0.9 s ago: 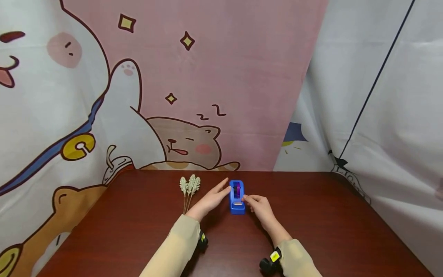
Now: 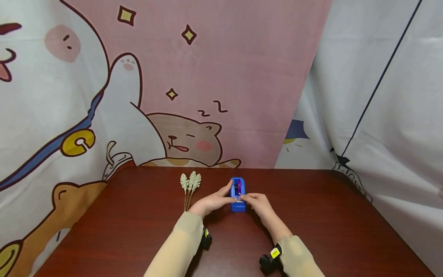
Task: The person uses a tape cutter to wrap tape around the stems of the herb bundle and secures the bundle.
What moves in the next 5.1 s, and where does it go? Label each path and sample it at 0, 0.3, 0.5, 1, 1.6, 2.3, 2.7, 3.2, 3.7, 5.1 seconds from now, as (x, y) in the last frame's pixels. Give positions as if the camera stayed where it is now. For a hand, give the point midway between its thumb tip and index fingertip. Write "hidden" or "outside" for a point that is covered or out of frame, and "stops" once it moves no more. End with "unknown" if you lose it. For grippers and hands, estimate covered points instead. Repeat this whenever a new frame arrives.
clear tape strip: hidden hidden hidden (239, 195) (238, 199) (239, 202) (240, 204) (240, 207) (240, 209) (241, 215)
right hand: (246, 199) (243, 200) (243, 200) (248, 198) (246, 203) (245, 208) (245, 212) (245, 217) (245, 222) (247, 230)

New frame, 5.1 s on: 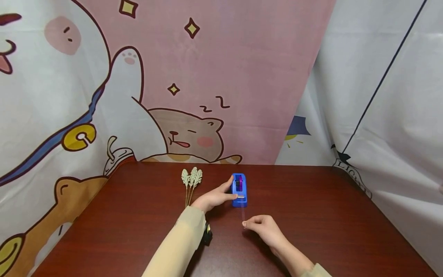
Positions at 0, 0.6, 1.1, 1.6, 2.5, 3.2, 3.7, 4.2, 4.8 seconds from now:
right hand: (249, 225) (250, 229) (249, 232) stops

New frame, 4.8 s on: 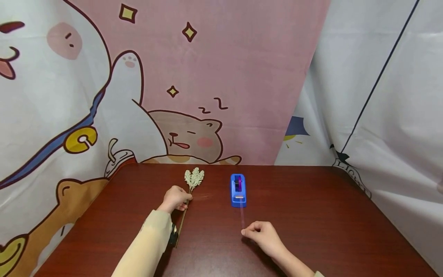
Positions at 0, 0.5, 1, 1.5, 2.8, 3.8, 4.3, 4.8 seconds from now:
dried herb bundle: (188, 200) (188, 199) (185, 189) (173, 172) (179, 222) (232, 240) (240, 225) (244, 218)
clear tape strip: (242, 215) (242, 215) (242, 215) (242, 215) (243, 208) (242, 202) (242, 206) (243, 209)
left hand: (194, 200) (195, 198) (194, 186) (180, 173) (176, 225) (227, 240) (236, 227) (240, 220)
right hand: (248, 235) (248, 234) (248, 235) (248, 234) (251, 220) (249, 211) (248, 215) (249, 219)

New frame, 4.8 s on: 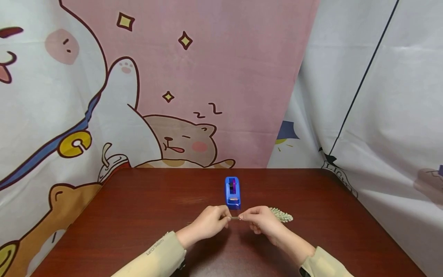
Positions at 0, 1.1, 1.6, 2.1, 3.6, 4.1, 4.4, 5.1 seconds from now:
right hand: (244, 219) (243, 229) (241, 225) (241, 221) (241, 232) (247, 220) (247, 226) (247, 226)

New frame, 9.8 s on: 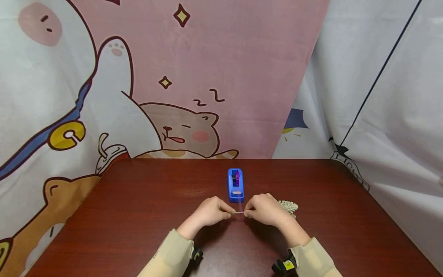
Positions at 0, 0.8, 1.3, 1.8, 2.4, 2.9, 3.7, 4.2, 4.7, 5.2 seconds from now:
dried herb bundle: (246, 212) (245, 209) (245, 209) (245, 209) (246, 208) (245, 208) (243, 207) stops
left hand: (237, 215) (236, 212) (236, 212) (236, 212) (239, 212) (235, 211) (233, 211) (233, 210) (234, 208) (234, 206)

